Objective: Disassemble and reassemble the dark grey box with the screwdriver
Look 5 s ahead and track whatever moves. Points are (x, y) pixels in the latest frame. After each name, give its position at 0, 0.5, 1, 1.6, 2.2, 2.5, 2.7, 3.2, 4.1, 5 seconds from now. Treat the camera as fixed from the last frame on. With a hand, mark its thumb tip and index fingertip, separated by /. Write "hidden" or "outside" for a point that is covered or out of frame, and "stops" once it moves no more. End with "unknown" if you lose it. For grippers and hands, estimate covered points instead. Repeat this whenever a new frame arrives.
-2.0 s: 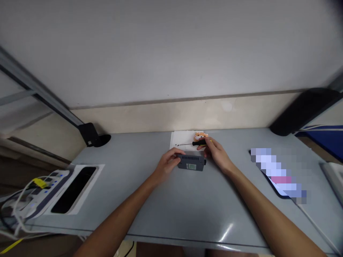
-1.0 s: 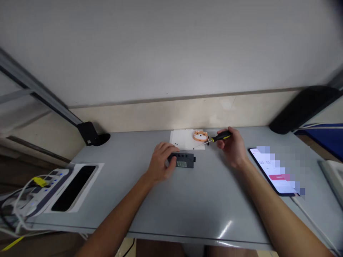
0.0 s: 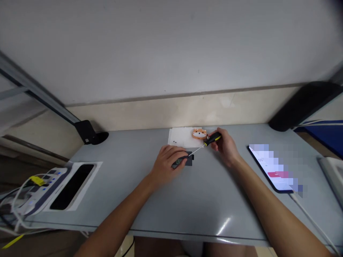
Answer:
dark grey box: (183, 159) (184, 159) (184, 159) (183, 159) (180, 158) (184, 158) (187, 159) (188, 164) (189, 159) (187, 153)
black and yellow screwdriver: (210, 141) (210, 140) (211, 139) (212, 136) (206, 139) (196, 138) (194, 140) (196, 138) (205, 133) (202, 140)
left hand: (185, 157)/(188, 157) (184, 158)/(189, 159) (184, 157)/(189, 159) (185, 157)/(189, 159) (172, 158)/(178, 155) (176, 157)/(177, 155) (179, 154)/(179, 153) (179, 154)/(183, 156) (180, 160)/(182, 155) (180, 158)/(178, 146)
right hand: (215, 125)/(211, 136) (215, 126)/(211, 136) (217, 124)/(212, 135) (220, 123)/(213, 133) (214, 127)/(206, 135) (202, 131)/(196, 137) (199, 133)/(193, 138) (204, 130)/(196, 137) (213, 127)/(206, 131) (208, 131)/(203, 137)

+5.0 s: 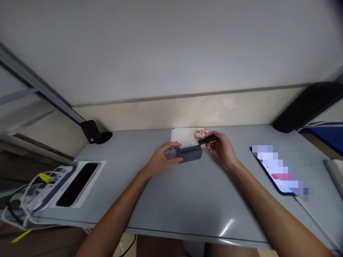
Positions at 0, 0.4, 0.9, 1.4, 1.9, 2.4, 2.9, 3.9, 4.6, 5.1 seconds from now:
black and yellow screwdriver: (205, 141) (204, 141) (197, 139) (198, 138) (218, 135) (218, 138) (217, 139) (217, 139) (223, 136) (219, 139)
left hand: (182, 158)/(180, 147) (181, 155)/(178, 152) (173, 155)/(175, 151) (175, 151)/(178, 153) (184, 155)/(190, 155) (184, 155)/(190, 153) (185, 155)/(192, 149) stops
right hand: (211, 131)/(205, 137) (210, 132)/(205, 138) (203, 132)/(197, 137) (203, 132)/(197, 137) (230, 125)/(220, 131) (228, 127)/(221, 133) (227, 127)/(219, 134) (227, 126)/(219, 134) (234, 126)/(228, 132) (230, 127)/(222, 134)

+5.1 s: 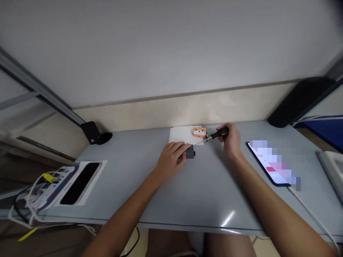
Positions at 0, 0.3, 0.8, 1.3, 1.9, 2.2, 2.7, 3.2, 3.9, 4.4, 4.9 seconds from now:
dark grey box: (187, 153) (187, 153) (187, 152) (190, 157) (190, 158) (192, 160) (198, 162) stops
black and yellow screwdriver: (215, 135) (216, 134) (216, 134) (219, 137) (217, 140) (216, 142) (216, 143) (216, 144) (215, 145) (208, 136) (205, 135)
left hand: (183, 152)/(190, 146) (182, 152)/(191, 147) (182, 152)/(189, 146) (189, 159)/(189, 152) (191, 158)/(192, 149) (197, 166)/(194, 148) (192, 157)/(193, 143) (199, 157)/(198, 148) (199, 156)/(198, 148) stops
right hand: (225, 123)/(218, 130) (227, 123)/(218, 130) (226, 122)/(217, 130) (231, 124)/(220, 134) (228, 128)/(218, 138) (228, 129)/(216, 140) (228, 130)/(217, 142) (226, 130)/(215, 142) (225, 133)/(215, 144) (211, 127)/(208, 129) (210, 131)/(201, 126)

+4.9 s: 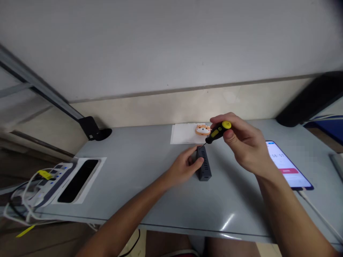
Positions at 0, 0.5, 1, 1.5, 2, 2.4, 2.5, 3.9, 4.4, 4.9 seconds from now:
dark grey box: (204, 163) (204, 164) (204, 162) (207, 167) (200, 158) (198, 157) (196, 158) (192, 158) stops
black and yellow screwdriver: (215, 134) (226, 136) (220, 133) (224, 131) (236, 129) (242, 134) (243, 135) (207, 154) stops
left hand: (205, 158)/(205, 147) (206, 158)/(205, 148) (204, 158)/(201, 145) (202, 156)/(201, 154) (193, 158)/(191, 153) (191, 154)/(190, 152) (187, 149)/(188, 150) (182, 148)/(186, 149) stops
right hand: (221, 129)/(210, 124) (222, 116)/(234, 124) (225, 113)/(224, 128) (231, 113)/(229, 127) (249, 109)/(243, 125) (250, 110)/(249, 128) (249, 111)/(249, 129) (202, 143)/(206, 154) (200, 146)/(203, 156) (200, 147)/(204, 157)

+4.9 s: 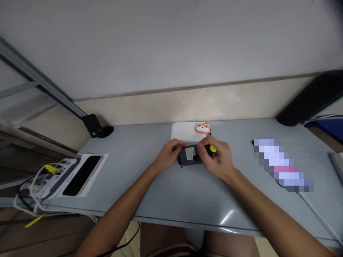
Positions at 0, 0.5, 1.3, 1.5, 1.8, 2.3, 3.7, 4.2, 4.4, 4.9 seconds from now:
dark grey box: (190, 155) (190, 155) (189, 155) (189, 155) (190, 155) (190, 155) (187, 149) stops
black and yellow screwdriver: (204, 153) (204, 154) (203, 155) (204, 155) (204, 156) (207, 153) (215, 137) (207, 135) (204, 136) (202, 138)
left hand: (181, 146)/(186, 148) (181, 145)/(186, 147) (181, 146)/(186, 147) (182, 146)/(186, 147) (182, 146)/(187, 147) (184, 166)/(191, 147) (179, 142)/(182, 143) (176, 138)/(177, 140) (171, 133)/(172, 134) (176, 134)/(179, 134)
right hand: (199, 144)/(202, 154) (198, 144)/(202, 154) (196, 149)/(199, 159) (197, 148)/(199, 158) (196, 149)/(199, 158) (201, 145)/(203, 156) (223, 121)/(220, 133) (214, 123)/(211, 132) (212, 124)/(209, 133) (208, 125)/(206, 136)

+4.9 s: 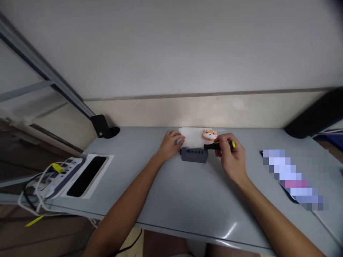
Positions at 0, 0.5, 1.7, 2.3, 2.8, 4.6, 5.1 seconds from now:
dark grey box: (194, 155) (194, 155) (194, 155) (194, 155) (194, 155) (194, 155) (201, 159)
black and yellow screwdriver: (213, 146) (213, 146) (213, 147) (215, 147) (216, 145) (225, 143) (244, 148)
left hand: (182, 139)/(185, 139) (183, 150)/(185, 149) (185, 151)/(187, 150) (185, 151)/(187, 150) (189, 148)/(188, 149) (182, 141)/(183, 142) (193, 151)/(195, 153)
right hand: (221, 134)/(216, 145) (220, 135)/(215, 144) (219, 137)/(217, 145) (220, 136)/(218, 144) (225, 133)/(220, 143) (233, 130)/(229, 141) (258, 132)/(246, 146)

